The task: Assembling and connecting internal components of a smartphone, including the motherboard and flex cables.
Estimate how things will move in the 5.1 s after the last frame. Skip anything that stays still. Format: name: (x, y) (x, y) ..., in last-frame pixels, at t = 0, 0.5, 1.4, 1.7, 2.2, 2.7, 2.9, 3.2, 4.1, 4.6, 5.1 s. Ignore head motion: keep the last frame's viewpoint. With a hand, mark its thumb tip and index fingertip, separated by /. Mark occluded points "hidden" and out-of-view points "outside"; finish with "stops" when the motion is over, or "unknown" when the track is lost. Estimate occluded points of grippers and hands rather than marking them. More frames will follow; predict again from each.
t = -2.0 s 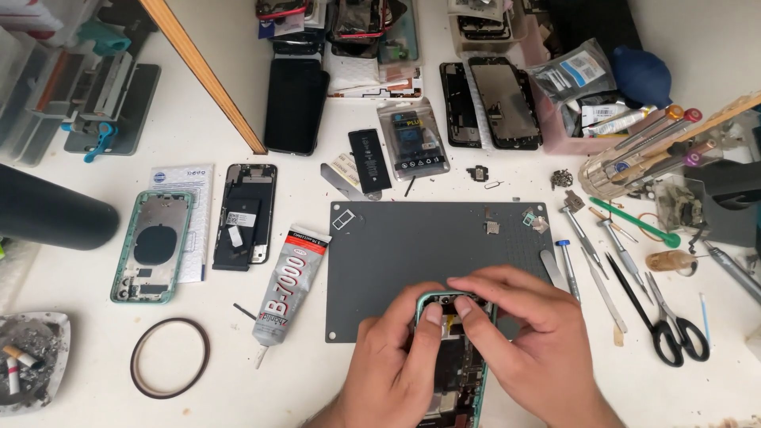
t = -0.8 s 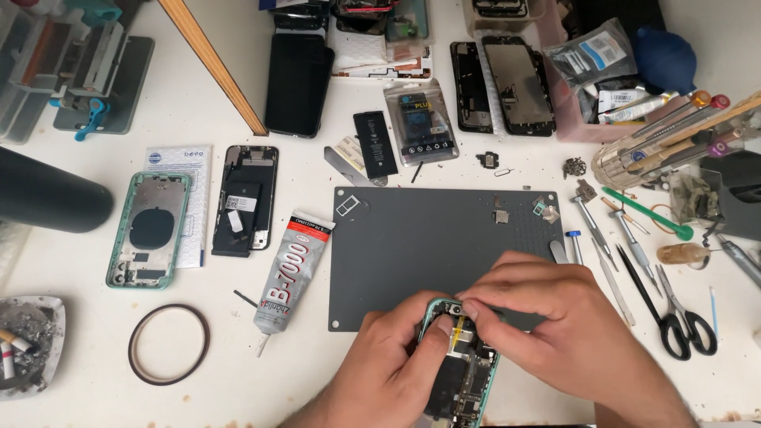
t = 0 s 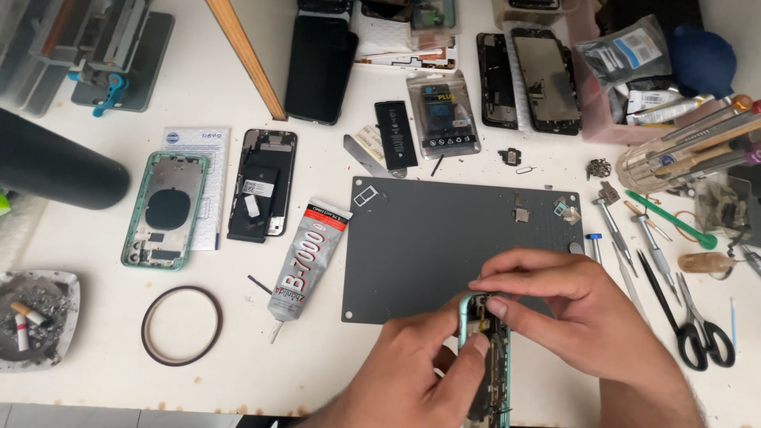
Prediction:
open mint-green phone chassis with motherboard: (484, 369) (482, 365) (486, 385) (483, 388) (482, 385) (478, 384) (471, 379) (454, 356) (448, 337) (463, 299) (474, 322)
small front camera module with flex cables: (480, 309) (488, 317) (487, 338) (491, 349) (489, 351) (485, 347) (477, 330) (451, 300) (445, 287) (441, 259) (446, 277)
left hand: (478, 338)/(494, 298) (482, 350)/(477, 281) (473, 349)/(492, 331) (472, 357)/(493, 333) (473, 359)/(486, 332) (469, 352)/(486, 332) (457, 334)/(479, 327) (437, 307)/(456, 315) (427, 291)/(443, 300) (432, 284)/(458, 267) (442, 309)/(441, 245)
right hand: (493, 303)/(467, 290) (499, 305)/(474, 291) (504, 335)/(483, 313) (506, 347)/(485, 315) (504, 348)/(483, 320) (497, 347)/(480, 314) (498, 338)/(485, 289) (500, 317)/(491, 269) (471, 290)/(458, 258) (476, 281)/(481, 245) (468, 293)/(474, 265)

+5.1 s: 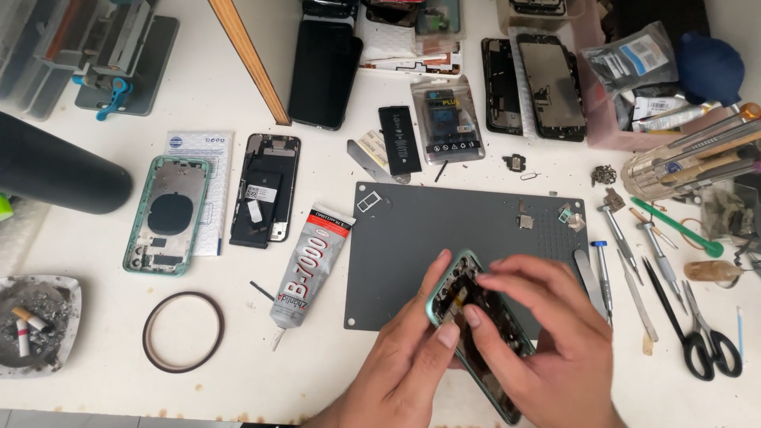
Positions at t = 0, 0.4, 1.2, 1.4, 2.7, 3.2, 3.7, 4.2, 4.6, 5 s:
open mint-green phone chassis with motherboard: (482, 335) (493, 344) (491, 311) (491, 310) (477, 318) (467, 332) (462, 335) (459, 338) (454, 343) (446, 347)
small front camera module with flex cables: (453, 289) (457, 295) (459, 284) (459, 283) (451, 284) (444, 287) (441, 289) (440, 289) (438, 293) (438, 295)
left hand: (450, 323)/(448, 256) (448, 339)/(452, 261) (452, 319)/(451, 257) (450, 315)/(450, 256) (444, 305)/(452, 254) (435, 298)/(454, 261) (431, 297)/(451, 263) (427, 296)/(448, 264) (420, 300)/(443, 270) (426, 294)/(435, 279)
right hand: (475, 305)/(481, 277) (493, 325)/(500, 277) (481, 278)/(481, 266) (483, 275)/(481, 269) (472, 279)/(477, 274) (463, 279)/(464, 272) (459, 284)/(460, 276) (464, 286)/(466, 275) (460, 297)/(466, 288) (456, 306)/(461, 294)

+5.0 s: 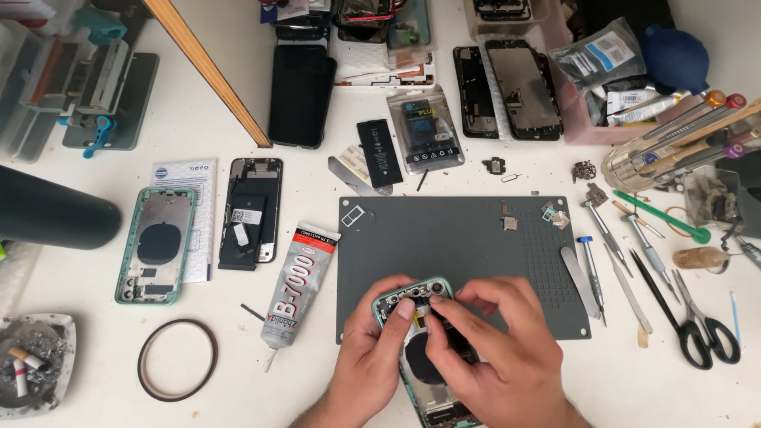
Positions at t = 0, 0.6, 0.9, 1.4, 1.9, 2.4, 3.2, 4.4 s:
open mint-green phone chassis with motherboard: (428, 354) (434, 375) (436, 377) (436, 374) (432, 360) (429, 356) (429, 315) (427, 289)
small front camera module with flex cables: (417, 303) (424, 320) (428, 323) (427, 322) (429, 310) (427, 304) (414, 269) (411, 255)
left hand: (408, 303)/(417, 286) (419, 317)/(430, 312) (423, 320)/(434, 315) (423, 320)/(434, 313) (424, 315)/(431, 299) (423, 312)/(428, 285) (415, 288)/(417, 254) (413, 275)/(422, 232)
right hand: (432, 313)/(435, 300) (449, 312)/(435, 300) (449, 316)/(440, 303) (450, 315)/(441, 304) (449, 298)/(438, 289) (449, 293)/(439, 282) (444, 277)/(445, 265) (428, 251)/(427, 242)

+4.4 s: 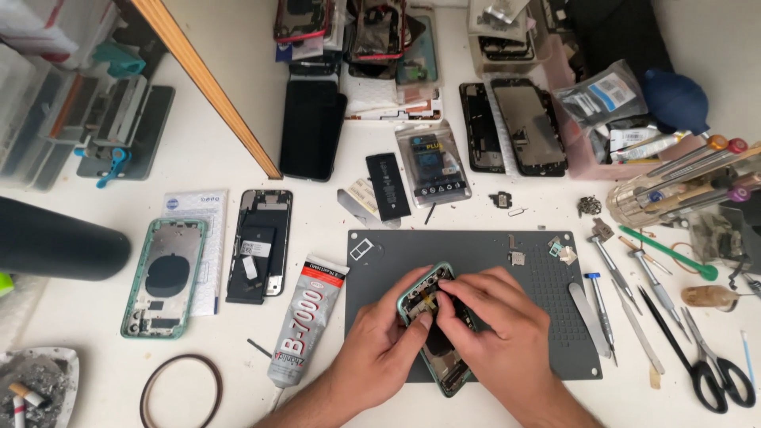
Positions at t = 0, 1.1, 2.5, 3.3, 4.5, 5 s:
open mint-green phone chassis with motherboard: (440, 329) (444, 332) (439, 335) (437, 333) (443, 362) (443, 362)
small front camera module with flex cables: (423, 294) (428, 296) (437, 290) (445, 285) (539, 301) (534, 300)
left hand: (426, 314)/(434, 270) (424, 308)/(435, 270) (421, 327)/(431, 325) (419, 325)/(426, 327) (412, 323)/(432, 312) (412, 325)/(432, 309)
right hand: (441, 291)/(440, 283) (446, 293)/(444, 285) (453, 290)/(448, 280) (460, 294)/(456, 279) (540, 298)/(548, 286) (532, 299)/(542, 285)

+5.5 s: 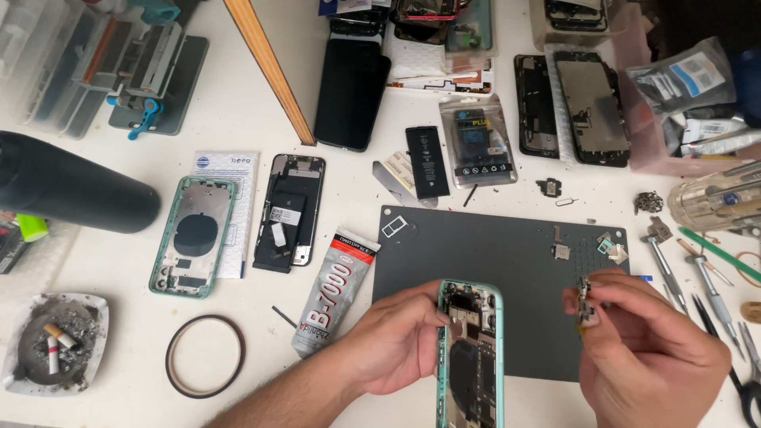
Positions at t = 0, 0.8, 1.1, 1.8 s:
open mint-green phone chassis with motherboard: (471, 360) (473, 361) (484, 355) (476, 312)
small front camera module with flex cables: (585, 303) (585, 301) (584, 300) (494, 282)
left hand: (443, 321)/(468, 310) (445, 324)/(478, 304) (446, 313)/(474, 296) (453, 296)/(476, 287)
right hand: (581, 304)/(595, 286) (587, 301)/(600, 285) (582, 296)/(598, 282) (503, 283)/(508, 267)

